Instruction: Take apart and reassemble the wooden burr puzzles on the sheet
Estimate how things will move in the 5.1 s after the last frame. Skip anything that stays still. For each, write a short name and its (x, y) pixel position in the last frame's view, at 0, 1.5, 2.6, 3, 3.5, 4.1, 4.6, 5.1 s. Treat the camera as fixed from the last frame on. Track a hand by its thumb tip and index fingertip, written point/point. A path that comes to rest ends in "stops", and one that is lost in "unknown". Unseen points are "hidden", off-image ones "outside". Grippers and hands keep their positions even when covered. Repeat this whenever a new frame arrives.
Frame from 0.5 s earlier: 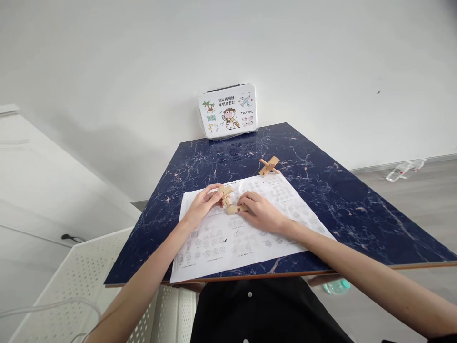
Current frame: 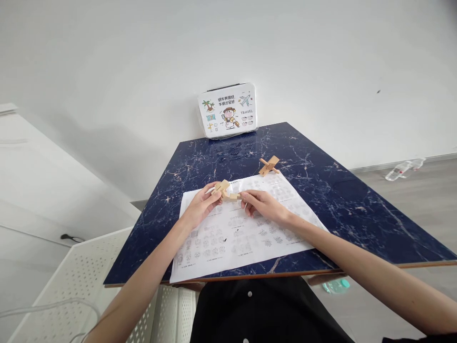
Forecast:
partly assembled light wooden burr puzzle: (221, 189) (223, 190) (220, 188) (218, 188) (228, 198) (230, 200) (227, 194) (232, 202)
light wooden notched puzzle bar: (233, 197) (248, 200) (246, 192) (240, 194) (236, 200) (235, 199) hidden hidden
left hand: (221, 193)/(222, 184) (225, 199)/(225, 185) (224, 196)/(221, 183) (222, 196)/(220, 182) (235, 212)/(231, 189) (236, 213)/(232, 192) (232, 206)/(228, 188) (237, 215)/(236, 196)
right hand: (241, 194)/(242, 206) (246, 187)/(251, 203) (245, 195)/(241, 187) (245, 195)/(235, 187) (242, 198)/(227, 204) (240, 197)/(228, 206) (237, 213)/(236, 198) (240, 200)/(238, 199)

